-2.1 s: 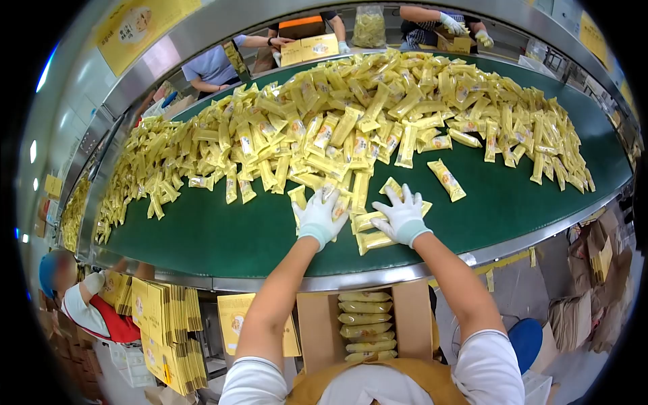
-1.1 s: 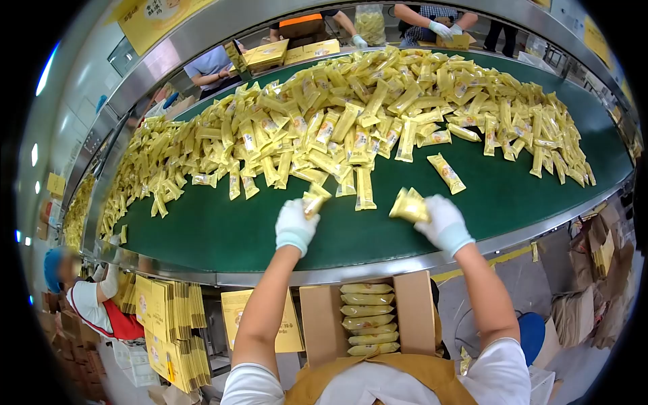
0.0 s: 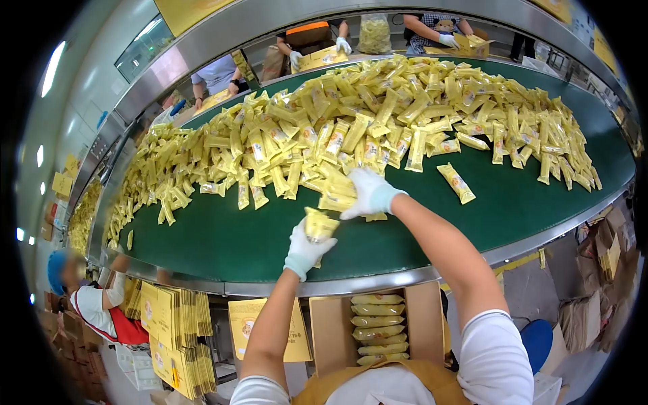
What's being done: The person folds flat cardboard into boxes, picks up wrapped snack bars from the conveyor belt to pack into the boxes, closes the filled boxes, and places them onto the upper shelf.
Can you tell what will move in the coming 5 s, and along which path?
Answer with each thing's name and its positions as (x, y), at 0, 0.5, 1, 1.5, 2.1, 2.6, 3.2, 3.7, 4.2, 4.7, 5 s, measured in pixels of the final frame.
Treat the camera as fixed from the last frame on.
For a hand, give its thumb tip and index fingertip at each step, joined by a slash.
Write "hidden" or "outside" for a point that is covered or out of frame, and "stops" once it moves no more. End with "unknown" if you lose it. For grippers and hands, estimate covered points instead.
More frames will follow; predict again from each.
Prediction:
bunch of yellow snack bars: (318, 227) (296, 239) (378, 246) (343, 254) (331, 260) (287, 270) (384, 314) (378, 310) stops
bunch of yellow snack bars: hidden hidden (420, 190) (412, 225) (440, 231) (377, 342) (372, 354) (380, 349) stops
bunch of yellow snack bars: hidden hidden hidden hidden hidden hidden hidden hidden hidden (333, 205) (332, 240)
bunch of yellow snack bars: hidden hidden hidden hidden hidden hidden hidden hidden hidden (366, 214) (411, 225)
yellow wrapped snack bar: hidden (339, 219) (388, 235) stops
left hand: (333, 242)/(312, 219) (310, 248)/(300, 231) (371, 269)/(382, 230) (343, 279)/(338, 241) (340, 283)/(312, 238) (285, 294)/(289, 253) (386, 338)/(390, 297) (354, 346)/(373, 324) (316, 177)/(294, 159) (342, 219)/(336, 195) (330, 256)/(334, 234)
right hand: (346, 216)/(352, 180) (375, 262)/(356, 232) (406, 194)/(407, 183) (412, 250)/(420, 218) (435, 254)/(456, 208) (398, 365)/(362, 337) (383, 363)/(373, 348) (401, 346)/(382, 332) (399, 162)/(409, 145) (358, 230)/(359, 202) (397, 244)/(402, 209)

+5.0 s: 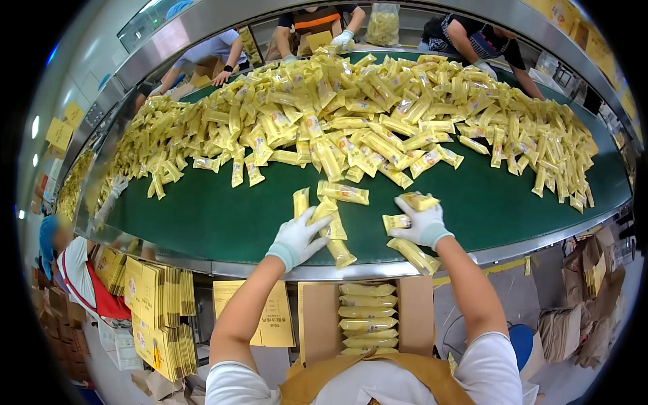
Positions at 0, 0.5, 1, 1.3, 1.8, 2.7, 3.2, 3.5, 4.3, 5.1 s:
bunch of yellow snack bars: (327, 225) (324, 221) (338, 252) (324, 243) (300, 210) (295, 233) (306, 267) (377, 316) (377, 312) (372, 310)
bunch of yellow snack bars: (407, 217) (419, 232) (436, 191) (431, 191) (420, 207) (434, 224) (357, 352) (357, 361) (369, 359) (369, 359)
left hand: (324, 241)/(329, 219) (317, 228)/(303, 209) (332, 262)/(350, 253) (330, 251)/(330, 230) (293, 216)/(291, 209) (305, 251)/(277, 222) (325, 310)/(306, 244) (376, 347)/(374, 284) (374, 332)/(386, 293) (374, 331)/(379, 299)
right hand: (392, 234)/(399, 200) (421, 248)/(432, 232) (441, 208)/(450, 199) (437, 210)/(446, 197) (427, 219)/(438, 203) (426, 252)/(441, 211) (368, 355)/(352, 337) (365, 356)/(347, 336) (515, 344)/(508, 343) (425, 237)/(420, 226)

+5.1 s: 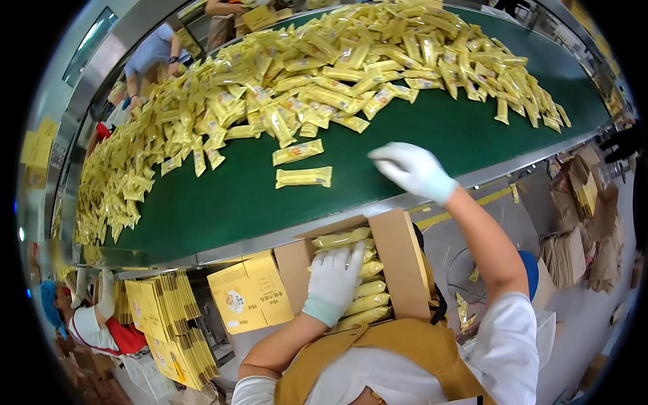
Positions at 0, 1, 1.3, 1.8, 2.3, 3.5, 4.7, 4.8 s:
yellow cardboard box: (351, 278) (351, 278) (351, 278) (354, 282) (356, 207) hidden hidden hidden
bunch of yellow snack bars: (352, 257) (346, 276) (345, 267) (347, 266) (364, 192) hidden hidden hidden
bunch of yellow snack bars: (364, 306) (364, 306) (364, 306) (364, 306) (337, 220) hidden hidden hidden
yellow wrapped snack bar: (304, 177) (332, 262) (340, 255) (343, 256) hidden hidden hidden hidden
heap of yellow snack bars: hidden hidden hidden hidden hidden (279, 89) (315, 154) (312, 153)
left hand: (361, 279)/(356, 243) (354, 292)/(358, 279) (359, 294)/(355, 271) (264, 282)/(262, 270) (350, 274)/(315, 242) outside (285, 142)/(276, 137) (277, 156)/(264, 148)
right hand: (385, 168)/(378, 158) (357, 264)/(349, 253) (353, 251)/(353, 248) (357, 235)/(360, 228) (401, 183)/(415, 188) outside (335, 133)/(341, 113) (353, 143)/(352, 117)

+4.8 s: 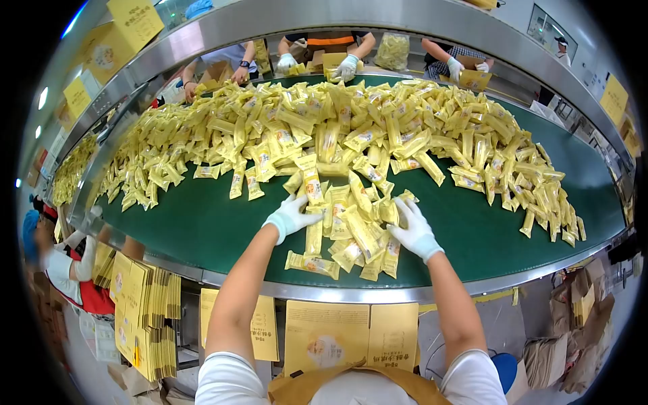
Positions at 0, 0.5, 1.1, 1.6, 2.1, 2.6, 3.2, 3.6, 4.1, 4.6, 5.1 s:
yellow cardboard box: (351, 338) (352, 330) (376, 344) (398, 342) (357, 355) (365, 346) (367, 348) (369, 333) (364, 351) (364, 348) (360, 339)
left hand: (319, 217)/(307, 202) (300, 314)/(280, 307) (298, 403)/(339, 392) outside (329, 397)/(315, 394) (362, 344)/(369, 324) (369, 385)/(394, 331) (326, 347)/(343, 317) (338, 345)/(334, 325) (325, 341)/(312, 322) (329, 299)/(319, 275)
right hand: (392, 230)/(399, 204) (407, 323)/(424, 313) (484, 332)/(481, 303) (452, 352)/(453, 337) (413, 384)/(420, 376) (392, 394)/(400, 338) (436, 329)/(431, 303) (425, 342)/(447, 314) (375, 356)/(402, 319) (403, 350)/(432, 317) (402, 294)/(413, 274)

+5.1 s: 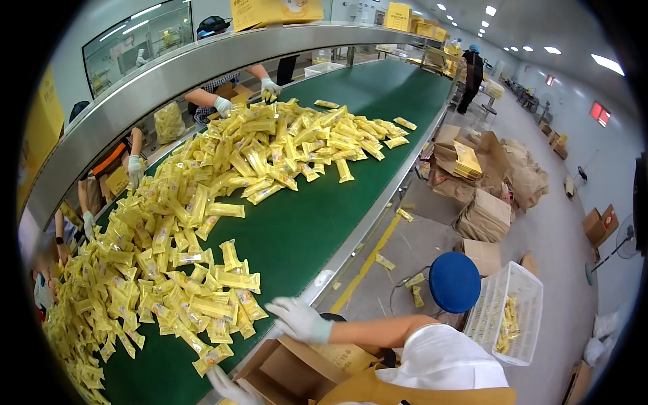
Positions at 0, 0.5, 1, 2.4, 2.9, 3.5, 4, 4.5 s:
heap of yellow snack bars: (215, 302) (209, 298) (199, 313) hidden hidden hidden hidden hidden
bunch of yellow snack bars: hidden hidden (196, 364) (179, 344) (181, 346) (194, 351) stops
bunch of yellow snack bars: hidden hidden (269, 304) (225, 291) (248, 279) (256, 287) (255, 291) (267, 294)
left hand: (240, 373)/(214, 364) (233, 331)/(209, 308) (227, 360)/(207, 340) (188, 347)/(170, 344) (187, 360)/(172, 346) (212, 359)/(175, 349) stops
right hand: (276, 325)/(266, 305) (228, 313)/(216, 283) (259, 291)/(262, 272) (223, 297)/(226, 282) (256, 274)/(254, 271) (271, 301)/(255, 262) (266, 303)/(251, 267) (262, 295)/(259, 266)

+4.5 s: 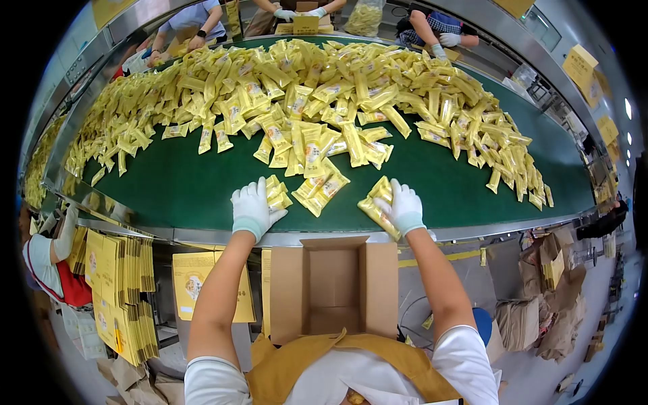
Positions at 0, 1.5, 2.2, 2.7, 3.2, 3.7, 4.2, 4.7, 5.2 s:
bunch of yellow snack bars: (274, 194) (273, 194) (331, 184) (316, 205) (312, 209) (304, 201) (242, 210) (350, 275) (342, 269)
bunch of yellow snack bars: (381, 207) (320, 199) (344, 219) (379, 211) (373, 197) (364, 198) (332, 299) (325, 312) (322, 314)
left hand: (282, 213)/(261, 179) (283, 212)/(259, 178) (343, 196)/(319, 171) (311, 228)/(309, 195) (313, 236)/(310, 186) (311, 225)/(289, 178) (218, 218)/(255, 184) (348, 295)/(353, 251) (338, 279)/(345, 249)
right hand: (376, 203)/(397, 182) (334, 218)/(319, 186) (350, 236)/(342, 208) (382, 234)/(380, 199) (372, 217)/(376, 185) (362, 220)/(377, 174) (351, 308)/(327, 262) (327, 322)/(313, 297) (328, 314)/(322, 302)

